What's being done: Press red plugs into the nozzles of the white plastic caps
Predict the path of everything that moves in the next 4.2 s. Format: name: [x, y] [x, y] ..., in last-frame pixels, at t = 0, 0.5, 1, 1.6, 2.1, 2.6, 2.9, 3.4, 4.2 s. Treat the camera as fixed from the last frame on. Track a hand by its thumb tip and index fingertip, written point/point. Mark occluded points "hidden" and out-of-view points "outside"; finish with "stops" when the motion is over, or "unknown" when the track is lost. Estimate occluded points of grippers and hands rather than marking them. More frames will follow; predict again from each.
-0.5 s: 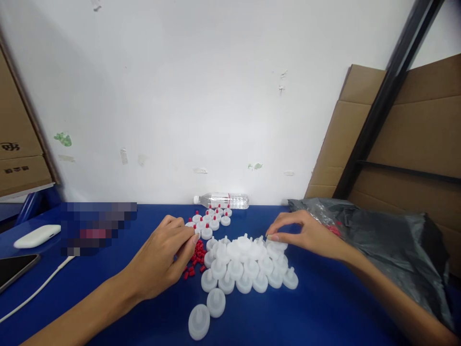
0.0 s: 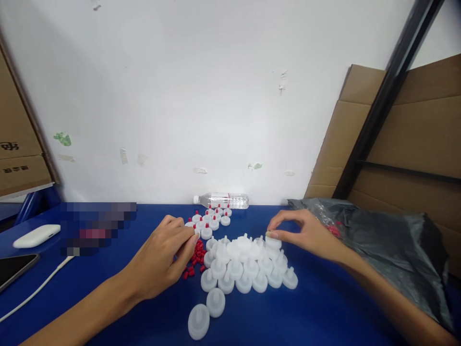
right hand: [270, 235]/[270, 235] [266, 234]/[267, 235] [266, 233]/[267, 235] [267, 234]/[268, 236] [267, 237]/[268, 238] [266, 242]/[268, 242] [267, 240]/[263, 237] [266, 237]/[255, 242] [279, 209]/[256, 213]

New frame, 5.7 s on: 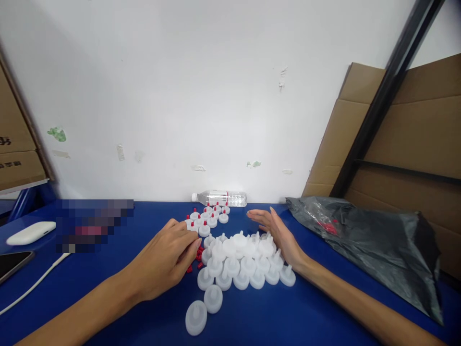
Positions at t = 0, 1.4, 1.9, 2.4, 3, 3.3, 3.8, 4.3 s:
white plastic nozzle cap: [223, 218] [223, 218] [237, 204] [214, 255] [265, 218] [260, 236] [258, 240] [257, 241]
left hand: [198, 242]/[189, 261] [197, 248]/[198, 254] [190, 230]/[195, 230] [203, 256]/[208, 264] [195, 230]/[189, 246] [195, 233]/[190, 248] stops
right hand: [273, 208]/[250, 214] [234, 203]/[223, 216] [232, 210]/[232, 203] [212, 273]/[211, 256] [263, 215]/[262, 215] [255, 232]/[255, 230] [254, 237]/[253, 233] [258, 221]/[253, 227]

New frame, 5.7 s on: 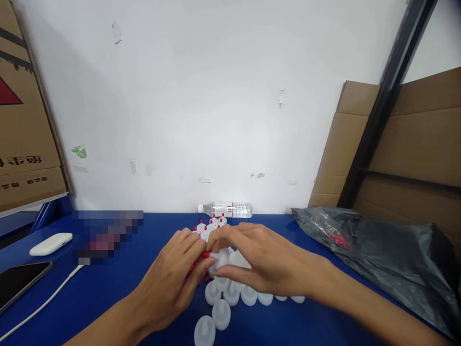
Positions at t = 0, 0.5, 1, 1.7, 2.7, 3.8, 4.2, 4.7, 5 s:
white plastic nozzle cap: [221, 259] [263, 214] [259, 245] [257, 250] [257, 249] hidden hidden hidden hidden
left hand: [210, 261]/[213, 265] [192, 229]/[180, 254] [204, 244]/[195, 266] [205, 248]/[204, 261] [203, 251]/[212, 247] [209, 239]/[216, 233] [205, 236]/[212, 230] [229, 277]/[226, 274] [222, 265]/[218, 286]
right hand: [217, 279]/[209, 253] [259, 217]/[254, 213] [256, 241]/[258, 240] [255, 247]/[254, 242] [270, 214]/[261, 228] [279, 206]/[276, 216] [280, 221]/[276, 222] [233, 292]/[232, 259] [237, 275]/[235, 266]

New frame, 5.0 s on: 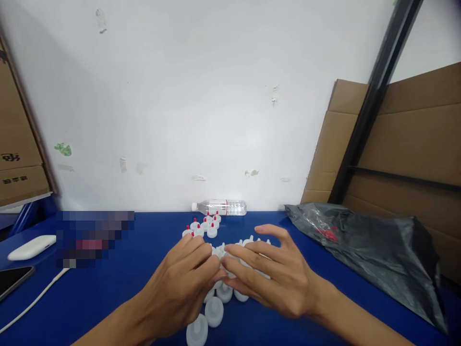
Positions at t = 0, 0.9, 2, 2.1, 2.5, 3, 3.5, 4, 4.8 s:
white plastic nozzle cap: [228, 266] [281, 225] [285, 246] [285, 246] [285, 246] [285, 246] [285, 246] [285, 246] [285, 251]
left hand: [213, 264]/[209, 285] [197, 235]/[193, 243] [201, 251]/[200, 248] [201, 253]/[200, 249] [203, 252]/[201, 250] [201, 252]/[200, 250] [200, 251]/[200, 249] [200, 252]/[200, 253] [202, 252]/[201, 254]
right hand: [228, 273]/[226, 264] [277, 222]/[279, 222] [281, 217]/[269, 241] [281, 218]/[270, 243] [279, 219]/[271, 245] [278, 218]/[267, 244] [279, 214]/[271, 236] [277, 217]/[272, 241] [274, 221]/[264, 246]

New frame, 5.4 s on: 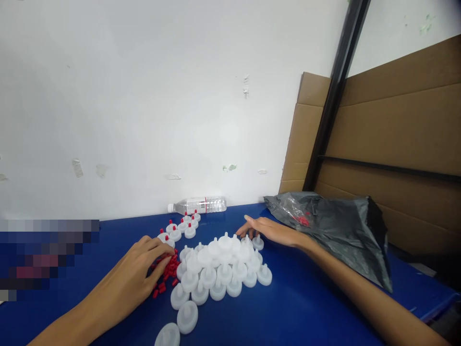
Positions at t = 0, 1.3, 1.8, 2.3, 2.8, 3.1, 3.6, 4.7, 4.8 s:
white plastic nozzle cap: hidden hidden [190, 290] [283, 228] [265, 254] stops
white plastic nozzle cap: hidden hidden hidden hidden hidden hidden [239, 202] [224, 272] [273, 249]
small red plug: hidden [158, 237] [176, 294] hidden hidden hidden hidden hidden hidden
left hand: [173, 257]/[176, 258] [162, 243]/[160, 241] [171, 288]/[181, 288] [154, 238]/[148, 255] [163, 245]/[165, 249] [162, 252]/[169, 255] [152, 240]/[163, 228] [129, 263]/[130, 299] [122, 236]/[117, 267]
right hand: [246, 217]/[236, 238] [259, 200]/[249, 203] [163, 313]/[172, 277] [271, 229]/[277, 231] [266, 249]/[264, 250] [274, 227]/[270, 233] [240, 198]/[240, 208] [237, 277]/[227, 254] [269, 263]/[264, 239]

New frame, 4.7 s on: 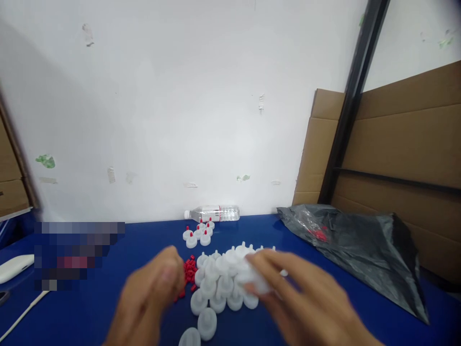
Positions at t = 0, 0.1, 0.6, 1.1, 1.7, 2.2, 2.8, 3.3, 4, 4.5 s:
white plastic nozzle cap: [252, 276] [295, 259] [305, 284] [294, 282] [289, 280] stops
left hand: [168, 261]/[167, 294] [159, 237]/[153, 264] [184, 245]/[183, 253] [185, 250]/[186, 257] [186, 251]/[187, 258] [187, 251]/[187, 259] [187, 252]/[188, 259] [187, 252]/[188, 261] [187, 254]/[191, 258] [182, 247]/[187, 247]
right hand: [264, 282]/[253, 260] [292, 273]/[285, 249] [301, 283]/[304, 284] [296, 292]/[310, 296] [291, 295]/[304, 294] [296, 320]/[275, 237] [287, 306]/[267, 240] [295, 302]/[272, 238] [208, 222]/[206, 237] [199, 213]/[197, 229]

